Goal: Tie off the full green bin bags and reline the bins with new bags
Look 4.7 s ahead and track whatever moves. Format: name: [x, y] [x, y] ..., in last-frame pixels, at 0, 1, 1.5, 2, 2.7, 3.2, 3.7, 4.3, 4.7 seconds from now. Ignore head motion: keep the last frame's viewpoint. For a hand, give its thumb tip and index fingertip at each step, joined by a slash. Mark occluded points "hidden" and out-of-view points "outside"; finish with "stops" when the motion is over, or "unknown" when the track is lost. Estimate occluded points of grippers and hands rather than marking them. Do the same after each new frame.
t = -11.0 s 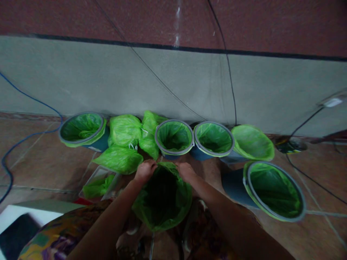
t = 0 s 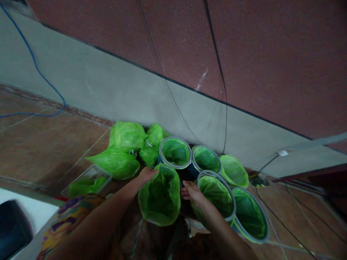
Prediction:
dark blue waste bin: [162, 202] [164, 195] stops
green drawstring bin bag: [160, 195] [167, 189] [167, 187] [167, 197] [166, 194] [162, 196] [163, 191] [163, 188] [161, 188]
right hand: [182, 182]/[182, 184] [183, 184]/[184, 187] [181, 198]/[180, 198] [177, 182]/[180, 184] [184, 198]/[181, 198] [181, 190]/[184, 195] [184, 188]/[181, 184] [185, 185]/[188, 179] [186, 178]/[186, 183]

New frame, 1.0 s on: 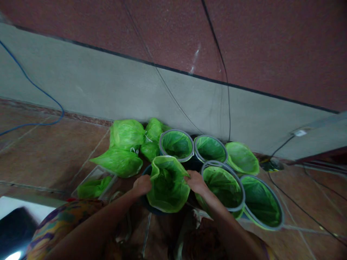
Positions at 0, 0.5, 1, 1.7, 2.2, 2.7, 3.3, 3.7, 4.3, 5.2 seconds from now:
green drawstring bin bag: [169, 184] [167, 183] [170, 191] [166, 190] [163, 192] [165, 186] [164, 183] [161, 184] [163, 187] [172, 186]
right hand: [185, 178]/[186, 181] [181, 194]/[180, 194] [179, 176]/[183, 177] [183, 195]/[180, 194] [183, 184]/[186, 189] [186, 182]/[183, 178] [188, 178]/[191, 171] [186, 172]/[187, 177] unknown

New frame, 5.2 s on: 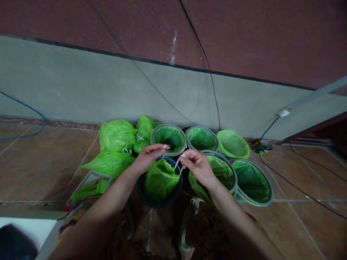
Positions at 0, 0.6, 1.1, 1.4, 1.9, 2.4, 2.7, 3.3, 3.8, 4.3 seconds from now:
green drawstring bin bag: [160, 181] [158, 183] [157, 183] [157, 183] [159, 186] [157, 182] [157, 184] [158, 186] stops
left hand: [166, 151]/[169, 149] [173, 160]/[172, 168] [170, 157]/[167, 167] [170, 165]/[171, 164] [167, 166]/[171, 164] [153, 163]/[151, 166] [164, 158]/[163, 163] [168, 165]/[169, 169] [165, 167]/[164, 167] [165, 166]/[168, 165]
right hand: [181, 158]/[183, 161] [172, 156]/[170, 154] [171, 163]/[170, 161] [170, 171]/[169, 165] [169, 165]/[164, 161] [181, 167]/[178, 169] [175, 164]/[173, 167] [166, 161]/[164, 161] [168, 173]/[167, 172] [167, 168]/[163, 168]

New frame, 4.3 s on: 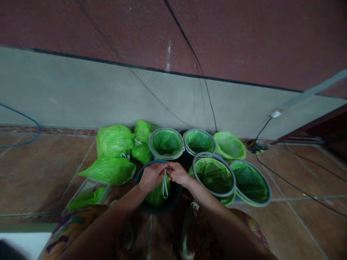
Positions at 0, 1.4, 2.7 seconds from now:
left hand: [163, 171]/[167, 170] [164, 177]/[163, 170] [162, 171]/[162, 176]
right hand: [165, 172]/[161, 173] [166, 178]/[165, 181] [164, 163]/[166, 158]

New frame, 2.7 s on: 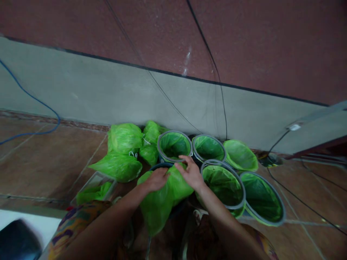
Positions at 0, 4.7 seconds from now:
green drawstring bin bag: [163, 195] [130, 135]
left hand: [170, 174]/[170, 179] [144, 192]/[135, 180]
right hand: [175, 165]/[176, 161] [205, 219]/[204, 210]

